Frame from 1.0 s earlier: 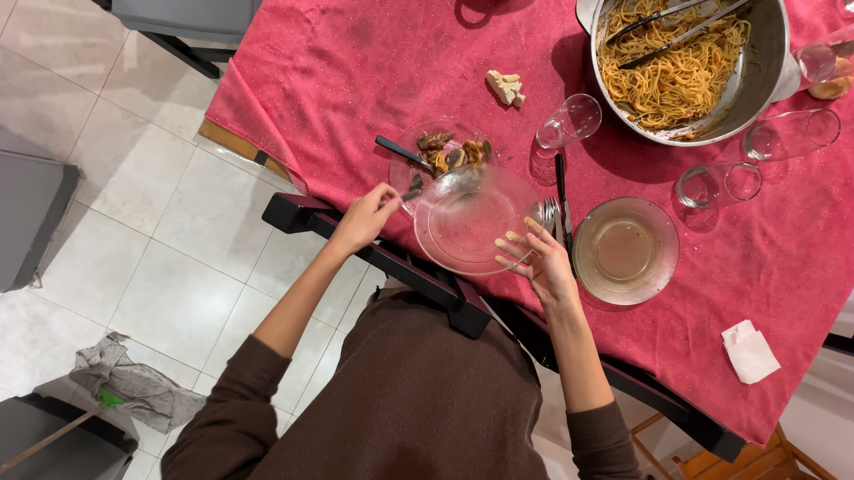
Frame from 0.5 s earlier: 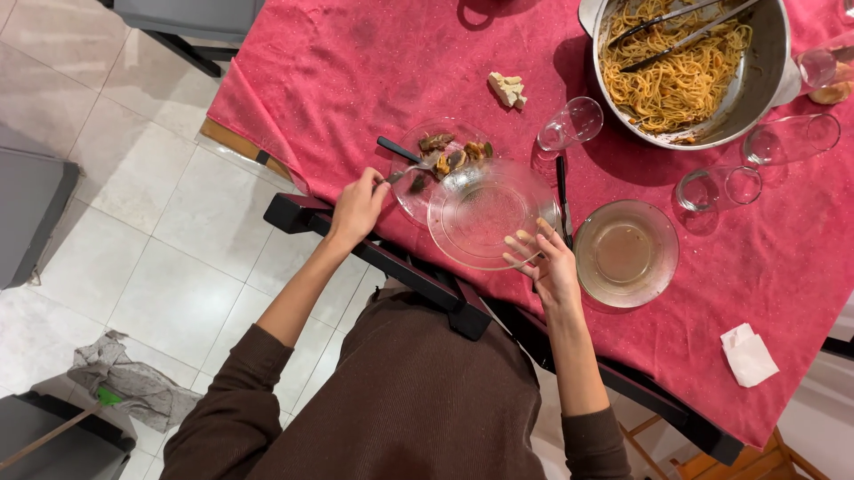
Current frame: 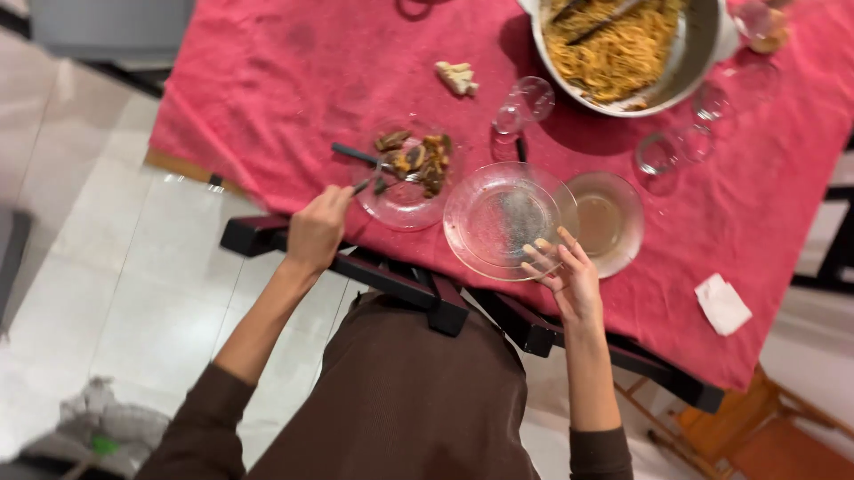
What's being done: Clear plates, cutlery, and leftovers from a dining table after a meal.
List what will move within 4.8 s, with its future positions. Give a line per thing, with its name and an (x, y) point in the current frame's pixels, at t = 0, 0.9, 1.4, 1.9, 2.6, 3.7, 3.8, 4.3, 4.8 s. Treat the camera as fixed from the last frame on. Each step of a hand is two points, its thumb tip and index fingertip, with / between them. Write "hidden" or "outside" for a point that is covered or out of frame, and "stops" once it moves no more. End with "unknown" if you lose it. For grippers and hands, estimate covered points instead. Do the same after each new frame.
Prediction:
empty clear glass plate: (510, 221) (600, 224) stops
black-handled fork: (366, 183) (381, 194) (376, 194) (374, 192) (368, 197) (481, 222) (499, 236) (487, 232) (487, 232)
left hand: (346, 209)/(352, 194) (358, 206)/(354, 198) (357, 202)/(352, 193) (352, 194)/(347, 184) (361, 211)/(352, 205) (471, 221)/(465, 215) (478, 216)/(484, 209) (490, 211)/(511, 201) (420, 219)/(427, 199)
right hand: (564, 247)/(560, 230) (608, 271)/(611, 261) (606, 275)/(601, 266) (608, 281)/(600, 274) (605, 339)/(612, 326) (584, 268)/(586, 252) (595, 332)/(597, 316) (552, 423)/(560, 413) (604, 363)/(602, 354)

